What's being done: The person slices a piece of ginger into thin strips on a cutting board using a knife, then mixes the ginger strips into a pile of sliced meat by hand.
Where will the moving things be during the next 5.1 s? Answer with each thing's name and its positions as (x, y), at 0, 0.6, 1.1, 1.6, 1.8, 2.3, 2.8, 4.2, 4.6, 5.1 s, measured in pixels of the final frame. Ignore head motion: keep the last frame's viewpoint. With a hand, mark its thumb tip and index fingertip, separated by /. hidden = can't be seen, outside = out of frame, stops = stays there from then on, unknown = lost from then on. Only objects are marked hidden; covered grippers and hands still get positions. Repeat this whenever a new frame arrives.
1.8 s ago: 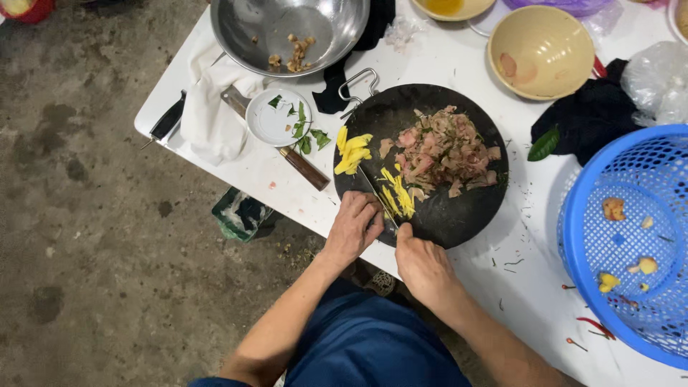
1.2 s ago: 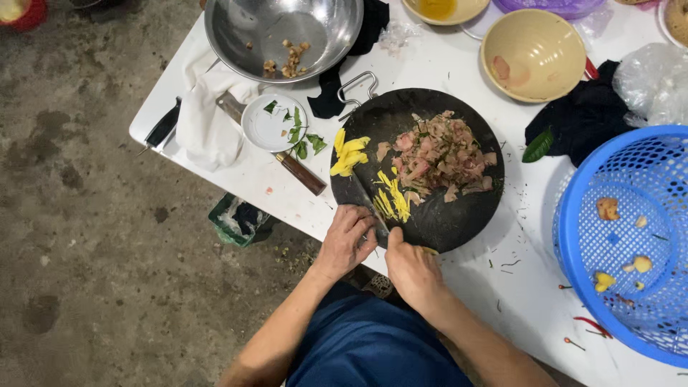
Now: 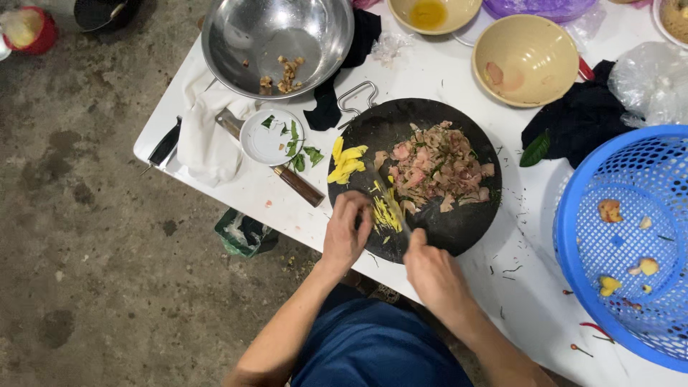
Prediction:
kitchen knife with steel blade: (393, 206) (406, 208) (413, 205) (418, 209) (420, 211) (395, 212) (409, 212) (388, 201) (385, 199) (382, 201)
thin yellow ginger strips: (385, 212) (385, 212) (385, 212) (385, 212) (385, 212) (397, 190) (411, 197) (403, 198) stops
yellow ginger slices: (346, 162) (356, 158) (355, 160) (349, 169) (349, 173) (369, 162) (386, 205) (390, 213) stops
left hand: (372, 213)/(368, 202) (348, 181)/(345, 173) (348, 159)/(358, 146) (357, 159)/(356, 152) (359, 158)/(367, 154) (369, 164)/(366, 151) (384, 212)/(380, 198) (382, 217)/(388, 204) stops
right hand: (412, 251)/(421, 249) (422, 247)/(430, 245) (427, 251)/(439, 253) (433, 253)/(443, 258) (434, 256)/(445, 261) (416, 256)/(424, 255) (430, 257)/(437, 260) (416, 244)/(418, 244) (411, 239)/(415, 234) (412, 240)/(415, 237)

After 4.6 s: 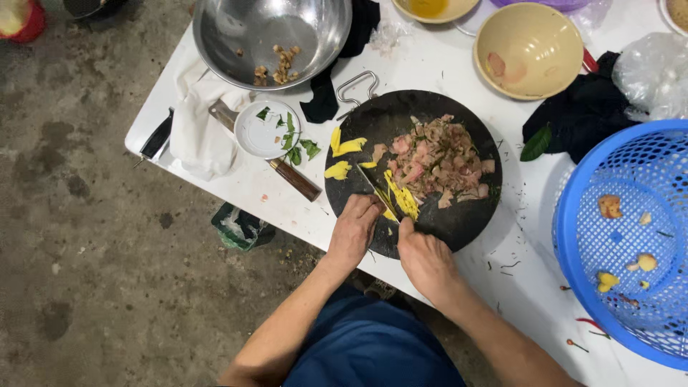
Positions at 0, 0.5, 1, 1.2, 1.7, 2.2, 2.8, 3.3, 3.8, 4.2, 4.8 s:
kitchen knife with steel blade: (382, 197) (380, 199) (381, 201) (379, 198) (374, 194) (374, 197) (390, 215) (414, 206) (403, 201) (399, 199) (396, 199)
thin yellow ginger strips: (402, 198) (402, 198) (402, 198) (402, 198) (402, 198) (402, 198) (402, 198) (417, 197) (407, 194) stops
yellow ginger slices: (388, 214) (387, 211) (385, 207) (384, 206) (383, 206) (381, 202) (353, 135) (388, 192) (391, 199) (396, 206) (396, 204)
left hand: (378, 218)/(384, 205) (377, 220)/(382, 209) (373, 220)/(378, 205) (374, 217)/(378, 205) (374, 218)/(377, 205) (375, 219)/(375, 206) (339, 173)/(344, 156) (379, 200)/(379, 194) (383, 201)/(386, 191) (389, 208)/(392, 199) (386, 210)/(392, 194)
right hand: (409, 238)/(413, 233) (410, 239)/(413, 236) (414, 244)/(414, 241) (406, 239)/(412, 237) (406, 230)/(408, 225) (402, 238)/(405, 234) (409, 254)/(419, 253) (434, 246)/(443, 248) (425, 247)/(431, 246) (425, 244)/(425, 240) (425, 244)/(426, 237)

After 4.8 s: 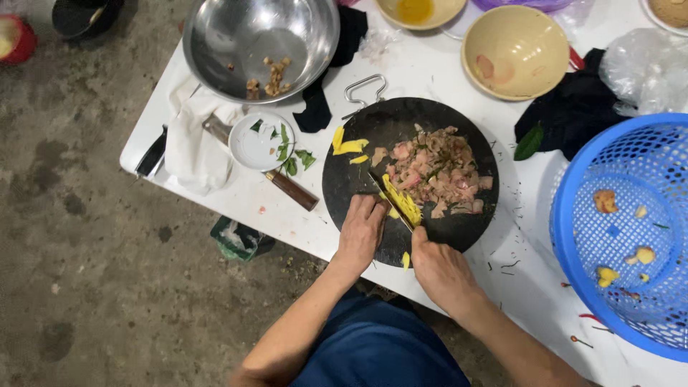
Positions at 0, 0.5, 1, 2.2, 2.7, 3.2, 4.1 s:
kitchen knife with steel blade: (393, 205) (385, 197) (384, 192) (407, 210) (395, 208) (385, 197) (380, 191)
yellow ginger slices: (392, 212) (391, 213) (390, 216) (348, 138) stops
right hand: (424, 249)/(424, 242) (421, 238)/(420, 223) (413, 234)/(419, 227) (430, 253)/(438, 254) (434, 251)/(434, 250) (422, 236)/(422, 229) (410, 230)/(417, 225)

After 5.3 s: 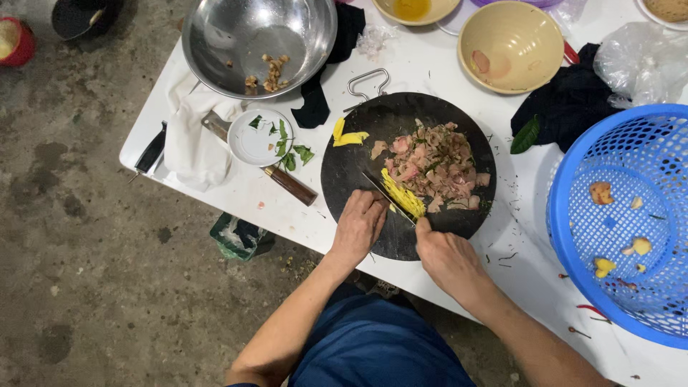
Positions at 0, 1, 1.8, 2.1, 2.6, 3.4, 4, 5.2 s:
kitchen knife with steel blade: (391, 200) (380, 192) (379, 228) (410, 202) (408, 205) (398, 206) (385, 193) (378, 185)
yellow ginger slices: (347, 135) (347, 135) (360, 133) (364, 132) (385, 194) (387, 199) stops
left hand: (385, 211)/(387, 201) (380, 214)/(380, 205) (352, 127)/(347, 123) (357, 137)/(356, 130) (372, 206)/(372, 192) (382, 208)/(384, 196) stops
right hand: (423, 239)/(428, 230) (414, 231)/(418, 227) (410, 268)/(410, 262) (430, 243)/(441, 243) (432, 244)/(441, 246) (430, 249)/(430, 251) (419, 237)/(418, 231) (406, 230)/(412, 226)

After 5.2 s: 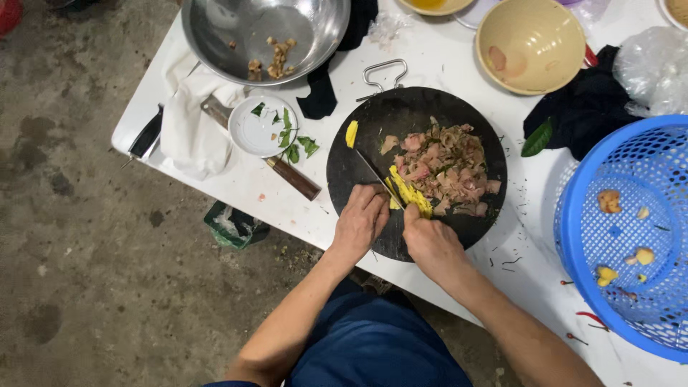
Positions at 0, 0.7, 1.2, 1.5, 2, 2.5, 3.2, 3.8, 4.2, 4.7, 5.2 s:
kitchen knife with steel blade: (383, 182) (380, 181) (381, 182) (379, 183) (398, 179) (390, 175) (404, 199) (392, 192) (385, 187) (377, 183) (375, 182)
yellow ginger slices: (393, 198) (394, 198) (349, 133) (349, 133) (354, 127) (352, 135) (352, 140) (377, 188) stops
left hand: (386, 208)/(387, 199) (385, 208)/(384, 201) (383, 210)/(381, 200) (381, 207)/(379, 202) (351, 143)/(353, 127) (350, 148)/(351, 139) (358, 143)/(353, 135) (375, 197)/(375, 191) stops
right hand: (410, 229)/(416, 224) (413, 224)/(414, 221) (405, 231)/(414, 221) (400, 228)/(411, 223) (419, 227)/(429, 226) (416, 219)/(424, 198) (429, 248)/(432, 248) (417, 239)/(422, 237) (414, 233)/(414, 230) (410, 226)/(409, 223) (410, 226)/(410, 222)

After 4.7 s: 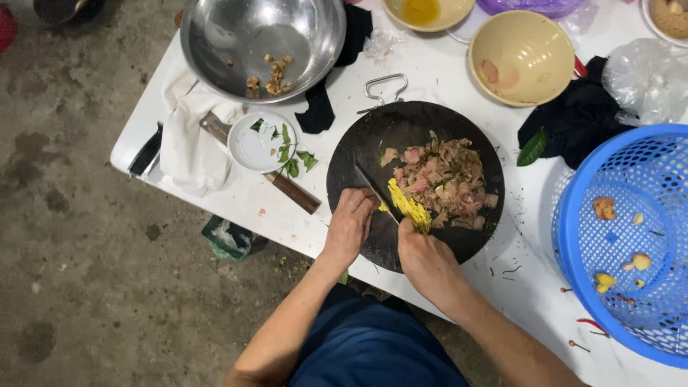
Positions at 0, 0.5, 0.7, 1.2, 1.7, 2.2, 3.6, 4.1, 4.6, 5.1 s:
kitchen knife with steel blade: (380, 196) (376, 195) (373, 187) (371, 184) (367, 182) (367, 185) (528, 249) (532, 239) (533, 243) hidden
thin yellow ginger strips: (410, 205) (410, 205) (410, 205) (410, 205) (410, 205) (410, 205) (419, 185) (452, 168) (411, 176) (415, 177)
pile of sliced meat: (445, 181) (445, 181) (445, 181) (445, 181) (445, 181) (445, 181) (445, 181) (445, 181) (418, 177) (412, 179)
left hand: (374, 210)/(378, 199) (373, 209)/(376, 199) (371, 211)/(376, 199) (374, 208)/(375, 199) (372, 208)/(373, 199) (368, 207)/(364, 199) (425, 174)/(428, 154) (443, 153)/(433, 122) (413, 193)/(420, 145) (401, 171)/(420, 147)
right hand: (412, 237)/(411, 235) (411, 237)/(411, 234) (406, 226)/(408, 223) (402, 224)/(406, 218) (398, 224)/(401, 221) (389, 232)/(398, 227) (518, 292)/(526, 290) (520, 282)/(540, 277) (410, 174)/(424, 150) (447, 160)/(451, 147)

